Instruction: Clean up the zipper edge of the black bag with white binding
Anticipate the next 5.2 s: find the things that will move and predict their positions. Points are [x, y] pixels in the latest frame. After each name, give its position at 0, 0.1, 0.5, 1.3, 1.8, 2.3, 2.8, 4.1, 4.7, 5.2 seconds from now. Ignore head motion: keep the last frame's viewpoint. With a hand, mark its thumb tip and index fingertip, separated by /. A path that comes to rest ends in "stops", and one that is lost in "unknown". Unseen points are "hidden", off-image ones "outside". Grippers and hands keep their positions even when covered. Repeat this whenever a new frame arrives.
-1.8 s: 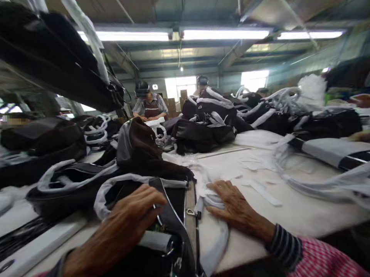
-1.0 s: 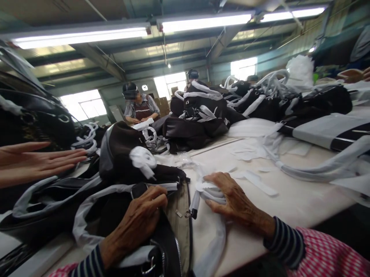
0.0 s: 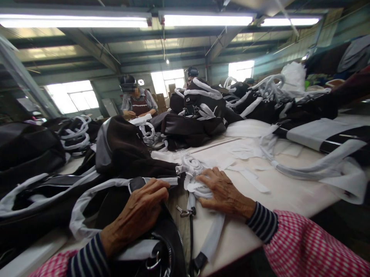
black bag with white-wrapped handles: [139, 229] [139, 229] [138, 231] [142, 225] [144, 223] [140, 218] [139, 210] [144, 206] [144, 205] [148, 207]
white-wrapped shoulder strap: [203, 187] [203, 187] [210, 187] [212, 188] [209, 181] [209, 180] [212, 179] [208, 182] stops
white-wrapped shoulder strap: [190, 165] [190, 165] [190, 165] [190, 165] [190, 165] [190, 165] [190, 165] [191, 164] [192, 161] [241, 165]
left hand: [159, 197]/[164, 205] [160, 197]/[166, 205] [164, 201]/[170, 202] [163, 192]/[173, 191] [164, 188]/[170, 192] [168, 185]/[175, 179] [165, 175]/[168, 177] [167, 175]/[167, 178] stops
right hand: [201, 200]/[196, 183] [202, 200]/[197, 183] [209, 199]/[204, 184] [180, 209]/[178, 205] [180, 178]/[180, 178] [180, 178]/[179, 178] [181, 179]/[178, 175] [186, 171]/[184, 157] [187, 161]/[183, 151] [245, 156]/[245, 155]

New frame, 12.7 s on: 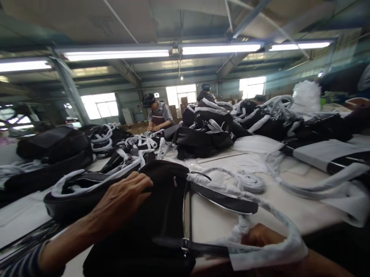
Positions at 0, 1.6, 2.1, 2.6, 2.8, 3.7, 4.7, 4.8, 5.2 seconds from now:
black bag with white-wrapped handles: [147, 219] hidden [126, 166] [158, 216] [170, 219] [160, 214] [165, 200] [160, 198] [151, 206]

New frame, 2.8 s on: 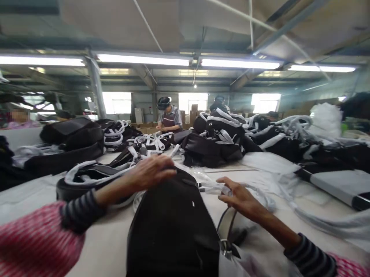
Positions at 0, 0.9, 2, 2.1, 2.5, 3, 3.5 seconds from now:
black bag with white-wrapped handles: [173, 227] [165, 219] [172, 205] [167, 202] [155, 209] [148, 208] [151, 197]
left hand: [176, 172]/[174, 169] [137, 163]/[141, 169] [200, 210]/[191, 217] [193, 205]/[185, 212] [174, 208]/[179, 203] [168, 191]/[170, 189] [164, 187]/[168, 187]
right hand: [220, 195]/[216, 184] [154, 155]/[160, 149] [211, 201]/[209, 202] [204, 212]/[201, 208] [202, 215]/[196, 208] [182, 208]/[183, 209] [178, 196]/[181, 195]

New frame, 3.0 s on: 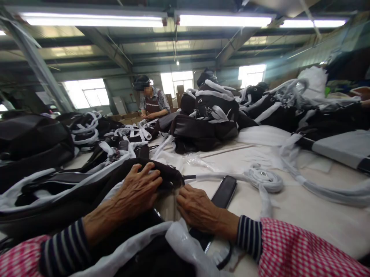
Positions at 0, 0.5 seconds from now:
black bag with white-wrapped handles: [133, 219] [137, 203]
right hand: [179, 207]/[180, 208] [173, 193]/[176, 190]

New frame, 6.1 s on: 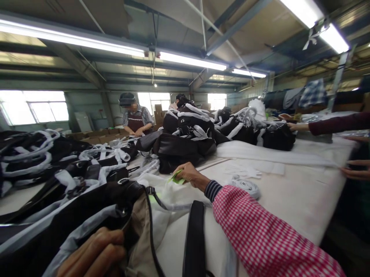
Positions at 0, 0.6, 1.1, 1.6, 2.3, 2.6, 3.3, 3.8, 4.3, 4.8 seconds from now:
black bag with white-wrapped handles: hidden [106, 242] [113, 242] [112, 245] [108, 266] [109, 265] [106, 273] outside [112, 276] [118, 238]
clear plastic packet of green tags: [176, 180] [183, 192] [182, 187] [175, 187] [185, 186] stops
small green tag: hidden hidden hidden [178, 189] [166, 233] hidden hidden hidden hidden hidden
right hand: [173, 179]/[172, 179] [198, 202]/[193, 195] [195, 190]/[192, 191] [185, 188]/[182, 189] [170, 227]/[168, 227] [167, 232]/[166, 222] [165, 242]/[161, 248] [171, 239]/[164, 243] [174, 254]/[174, 256] [172, 228]/[167, 224]

